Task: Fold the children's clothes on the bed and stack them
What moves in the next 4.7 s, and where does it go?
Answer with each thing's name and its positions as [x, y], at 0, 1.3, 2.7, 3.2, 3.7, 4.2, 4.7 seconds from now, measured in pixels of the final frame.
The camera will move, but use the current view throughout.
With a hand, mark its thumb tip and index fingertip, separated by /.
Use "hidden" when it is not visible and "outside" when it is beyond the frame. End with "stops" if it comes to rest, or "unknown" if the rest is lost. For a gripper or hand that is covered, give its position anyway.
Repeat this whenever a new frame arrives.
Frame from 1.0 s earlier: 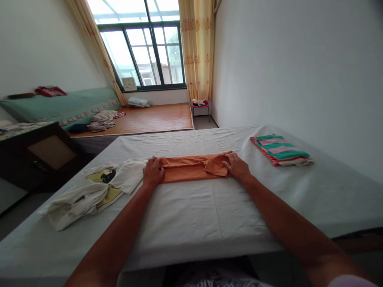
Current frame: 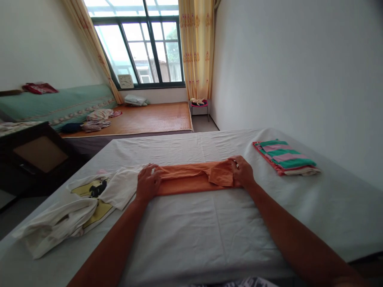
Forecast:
orange child's shirt: [196, 178] [193, 180] [164, 186] [168, 183] [173, 182] [206, 169] [289, 153]
left hand: [159, 176]/[164, 173] [164, 178]/[165, 179] [146, 173]/[150, 170] [164, 183]/[167, 175] [164, 182]/[167, 175] [159, 177]/[162, 174] [160, 178]/[163, 175]
right hand: [231, 163]/[226, 161] [222, 173]/[219, 180] [160, 172]/[161, 168] [181, 177]/[179, 170] [180, 175]/[184, 176] [214, 152]/[209, 154] [297, 153]/[297, 151]

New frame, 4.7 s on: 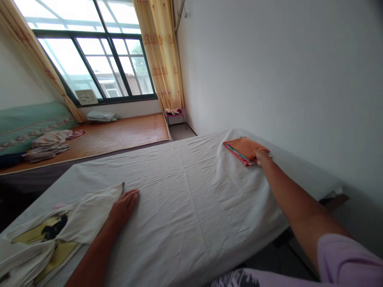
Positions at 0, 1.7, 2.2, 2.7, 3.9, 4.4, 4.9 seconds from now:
white T-shirt with cartoon print: [51, 237] [143, 207] [173, 186] [156, 152] [169, 178] [177, 190] [180, 190]
left hand: [137, 197]/[140, 193] [173, 197]/[178, 190] [145, 197]/[148, 193] [93, 120]/[97, 124] [121, 195]/[118, 181] [115, 212]/[118, 206] [145, 179]/[146, 173]
right hand: [254, 146]/[253, 145] [188, 172]/[187, 174] [203, 156]/[205, 157] [209, 138]/[210, 138] [211, 164]/[207, 157] [222, 163]/[222, 162] [210, 160]/[209, 157]

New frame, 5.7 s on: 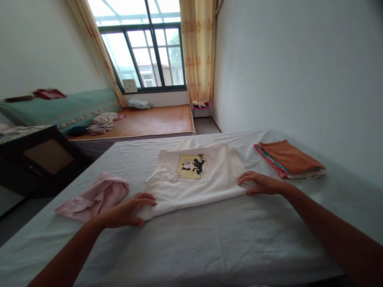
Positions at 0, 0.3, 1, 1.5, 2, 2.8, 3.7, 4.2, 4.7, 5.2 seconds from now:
white T-shirt with cartoon print: [195, 175] [195, 178] [197, 173] [197, 173] [198, 173] [201, 180] [201, 181] [202, 182] [200, 182] [196, 182]
left hand: [145, 218]/[155, 205] [140, 209]/[147, 206] [155, 174]/[154, 169] [156, 179]/[156, 171] [160, 181]/[159, 174] [157, 188]/[160, 181] [162, 176]/[162, 170] [165, 167]/[166, 162] [154, 185]/[154, 187] [151, 187]/[160, 183]
right hand: [247, 193]/[240, 187] [249, 179]/[245, 180] [250, 179]/[241, 170] [245, 188]/[238, 180] [243, 188]/[238, 183] [256, 197]/[252, 194] [252, 189]/[251, 189] [253, 188]/[250, 188] [254, 189]/[254, 190] [191, 191]/[185, 178]

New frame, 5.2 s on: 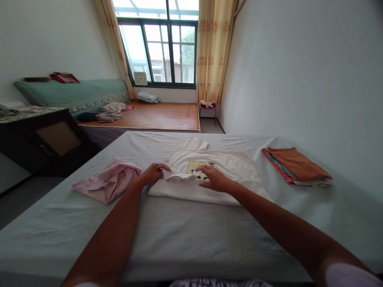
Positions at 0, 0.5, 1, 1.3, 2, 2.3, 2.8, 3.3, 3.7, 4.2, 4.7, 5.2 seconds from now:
white T-shirt with cartoon print: [205, 175] [206, 175] [208, 175] [209, 177] [210, 180] [209, 175] [212, 181] stops
left hand: [162, 175]/[170, 172] [168, 170]/[176, 171] [177, 175]/[179, 167] [180, 151]/[179, 150] unknown
right hand: [201, 183]/[196, 170] [195, 182]/[186, 180] [224, 186]/[219, 175] [243, 156]/[239, 152] [236, 152]/[235, 152] [244, 157]/[242, 157] [255, 174]/[251, 174] [255, 178]/[252, 177] [254, 178]/[252, 176] [262, 177]/[255, 175] [191, 183]/[188, 163] [200, 170]/[201, 164]

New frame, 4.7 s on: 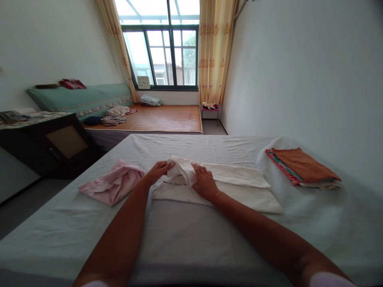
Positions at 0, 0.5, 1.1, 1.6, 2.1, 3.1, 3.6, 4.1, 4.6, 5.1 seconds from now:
left hand: [173, 165]/[174, 170] [175, 164]/[175, 158] [177, 165]/[177, 158] [186, 169]/[188, 164] [193, 177]/[193, 169] stops
right hand: [194, 185]/[191, 165] [203, 172]/[203, 166] [202, 179]/[195, 176] [200, 176]/[196, 176] [205, 178]/[205, 170] [262, 182]/[268, 178] [269, 184]/[276, 179] [263, 183]/[268, 181] [261, 183]/[266, 184] [260, 184]/[258, 178]

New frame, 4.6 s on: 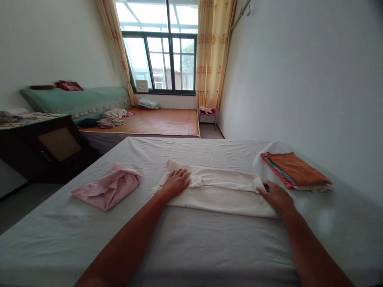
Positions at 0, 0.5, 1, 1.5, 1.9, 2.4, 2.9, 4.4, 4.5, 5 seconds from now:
white T-shirt with cartoon print: [213, 189] [212, 189] [212, 189] [212, 188] [209, 187] [196, 187] [197, 186] [178, 188] [179, 187] [176, 184]
right hand: [258, 187]/[263, 187] [256, 187]/[255, 181] [257, 185]/[256, 177] [256, 184]/[257, 176] [246, 177]/[245, 165] [211, 182]/[211, 170] [209, 185]/[207, 178] [177, 169]/[178, 174] [185, 167]/[185, 171] [195, 170]/[194, 171]

